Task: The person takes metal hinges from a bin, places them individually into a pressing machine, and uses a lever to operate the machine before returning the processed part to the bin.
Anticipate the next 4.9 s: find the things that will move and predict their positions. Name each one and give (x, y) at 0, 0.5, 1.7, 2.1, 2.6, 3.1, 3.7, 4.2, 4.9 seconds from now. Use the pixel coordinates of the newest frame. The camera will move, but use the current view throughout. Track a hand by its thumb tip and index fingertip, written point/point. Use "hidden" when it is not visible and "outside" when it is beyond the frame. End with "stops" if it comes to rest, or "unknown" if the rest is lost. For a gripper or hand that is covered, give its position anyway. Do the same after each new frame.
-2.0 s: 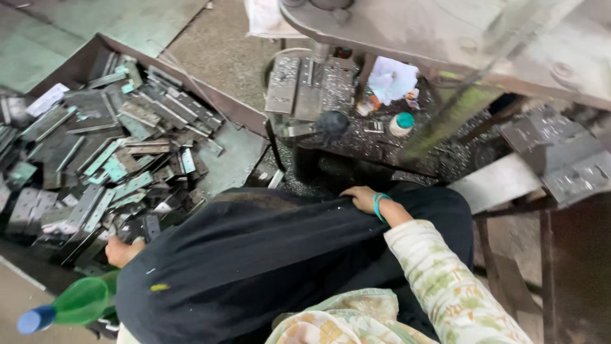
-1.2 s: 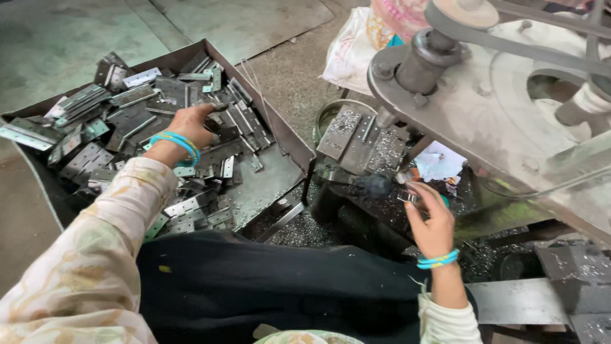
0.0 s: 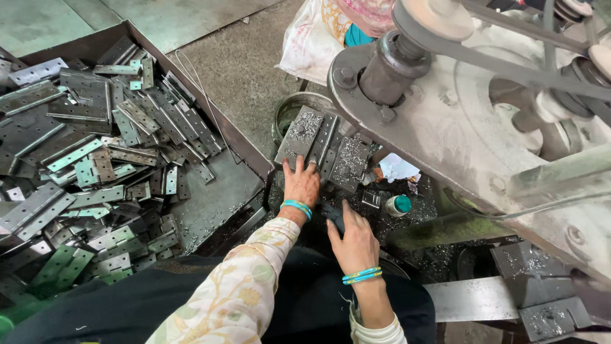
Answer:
metal press lever with black grip: (329, 212) (315, 250) (320, 230) (315, 242) (314, 246) (314, 240) (310, 247) (314, 241) (315, 241)
steel hinge: (325, 143) (328, 138) (325, 133) (328, 131) (328, 133) (323, 136) stops
left hand: (315, 181)/(313, 175) (319, 174)/(318, 172) (313, 167)/(314, 162) (318, 163)/(318, 157) (318, 166)/(318, 160) (313, 163)/(313, 159) (314, 165)/(313, 158) (318, 162)/(317, 157) (316, 167)/(315, 161)
right hand: (329, 221)/(346, 200) (314, 285)/(333, 269) (326, 255)/(340, 238) (315, 274)/(332, 256) (312, 283)/(329, 264) (318, 268)/(332, 250) (307, 284)/(324, 265) (316, 276)/(332, 258) (317, 274)/(334, 255)

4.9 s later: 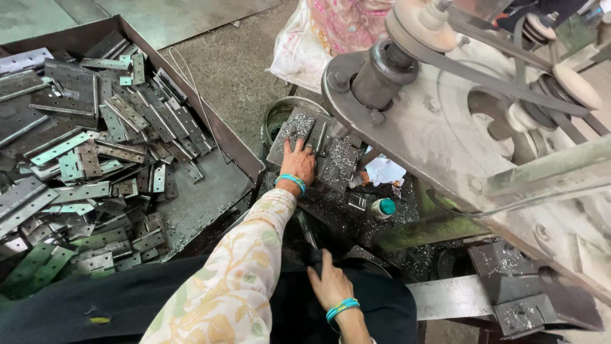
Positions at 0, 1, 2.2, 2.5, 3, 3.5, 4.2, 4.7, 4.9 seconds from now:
metal press lever with black grip: (308, 236) (320, 238) (321, 207) (303, 241) (304, 239) (312, 236) (306, 236) (310, 231) (304, 219)
steel hinge: (318, 137) (312, 184) (313, 161) (316, 155) (318, 146) (322, 146) (323, 136) hidden hidden
left hand: (310, 164)/(309, 159) (312, 190)/(307, 181) (307, 177)/(306, 171) (306, 174)/(306, 167) (309, 166)/(310, 160) (312, 164)/(312, 160) (316, 158)/(314, 153) (304, 157)/(306, 142) (246, 150)/(240, 128)
right hand: (310, 268)/(326, 250) (337, 218)/(346, 201) (326, 216)/(330, 197) (300, 276)/(316, 252) (302, 275)/(318, 251) (314, 264)/(327, 243) (309, 270)/(322, 245) (312, 265)/(326, 245) (315, 253)/(328, 232)

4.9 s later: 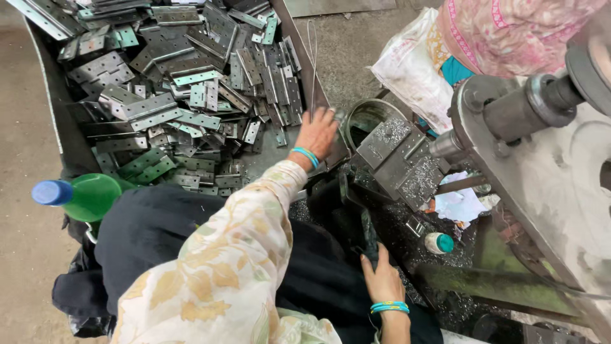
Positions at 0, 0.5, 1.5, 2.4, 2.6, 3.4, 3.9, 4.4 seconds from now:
left hand: (335, 136)/(340, 114) (226, 90)/(221, 81) (219, 73)/(202, 65) (263, 132)/(242, 118) (262, 136)/(244, 123) (280, 147)/(279, 135) (317, 150)/(323, 141) (274, 169)/(276, 166)
right hand: (364, 257)/(381, 243) (364, 259)/(382, 243) (374, 267)/(389, 248) (367, 268)/(384, 250) (367, 267)/(384, 251) (369, 263)/(383, 251) (373, 257)/(390, 244) (368, 264)/(388, 246)

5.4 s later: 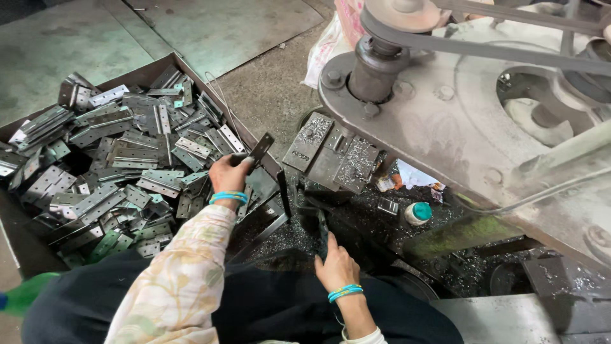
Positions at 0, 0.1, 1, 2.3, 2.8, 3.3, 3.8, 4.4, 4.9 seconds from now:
metal press lever with black grip: (320, 222) (319, 221) (320, 227) (321, 229) (322, 236) (320, 234) (320, 238) (314, 238) (306, 228)
dark steel hinge: (256, 153) (288, 146) (331, 150) (337, 143) (333, 149) (341, 138) (339, 139) (320, 164) (302, 171)
left hand: (248, 160)/(245, 156) (282, 154)/(274, 150) (320, 182)/(320, 174) (328, 162)/(328, 158) (326, 161)/(324, 149) (331, 153)/(331, 148) (332, 157)/(331, 156) (316, 187)/(314, 180) (285, 195)/(293, 180)
right hand: (316, 256)/(332, 231) (314, 256)/(330, 230) (320, 260)/(338, 234) (322, 261)/(336, 245) (320, 266)/(336, 251) (317, 262)/(332, 247) (316, 268)/(332, 253) (312, 268)/(325, 258) (300, 257)/(314, 251)

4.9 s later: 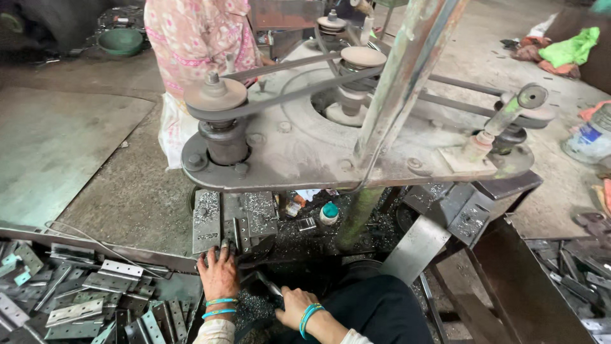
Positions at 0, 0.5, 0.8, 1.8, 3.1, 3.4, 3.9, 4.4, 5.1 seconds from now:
metal press lever with black grip: (267, 284) (273, 272) (273, 272) (287, 282) (285, 272) (287, 282) (284, 269) (270, 274) (275, 271)
dark steel hinge: (234, 236) (251, 239) (267, 221) (251, 208) (253, 193) (249, 187) hidden hidden hidden
brownish steel hinge: hidden hidden hidden hidden hidden hidden (168, 300) (165, 316) (154, 312)
left hand: (231, 266)/(230, 249) (237, 243)/(233, 238) (243, 226)/(241, 218) (256, 230)/(254, 221) (255, 215)/(254, 210) (256, 211)/(254, 204) (235, 249)/(225, 236) (189, 319)/(177, 313) (177, 300)/(148, 310)
right hand: (277, 313)/(286, 298) (277, 255)/(278, 240) (283, 222)/(285, 217) (297, 307)/(298, 278) (299, 298)/(301, 273) (300, 306)/(300, 281) (297, 291)/(298, 272) (291, 297)/(291, 279) (295, 293)/(297, 279)

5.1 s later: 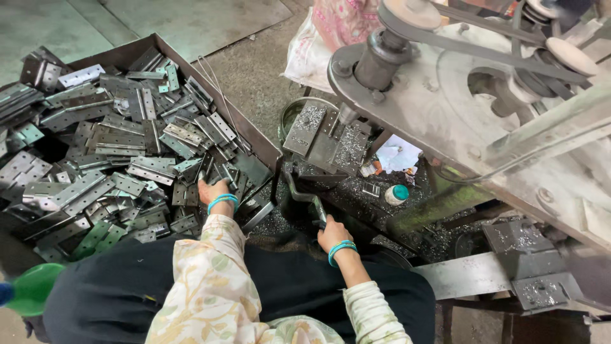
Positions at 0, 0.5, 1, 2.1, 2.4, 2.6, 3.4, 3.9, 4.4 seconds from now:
metal press lever with black grip: (315, 204) (317, 210) (319, 210) (312, 225) (316, 212) (315, 215) (316, 218) (315, 222) (320, 215)
brownish steel hinge: (210, 175) (309, 144) (329, 136) (327, 117) (327, 115) (326, 120) (329, 123) stops
left hand: (228, 179)/(204, 172) (313, 156)/(297, 142) (318, 172)/(318, 163) (319, 155)/(318, 150) (319, 149)/(319, 146) (321, 143)/(321, 139) (325, 144)/(324, 138) stops
right hand: (320, 231)/(328, 222) (322, 234)/(327, 223) (328, 237)/(331, 220) (310, 243)/(320, 226) (317, 237)/(326, 220) (318, 241)/(327, 222) (316, 240)/(324, 222) (312, 244)/(324, 224) (320, 240)/(328, 224)

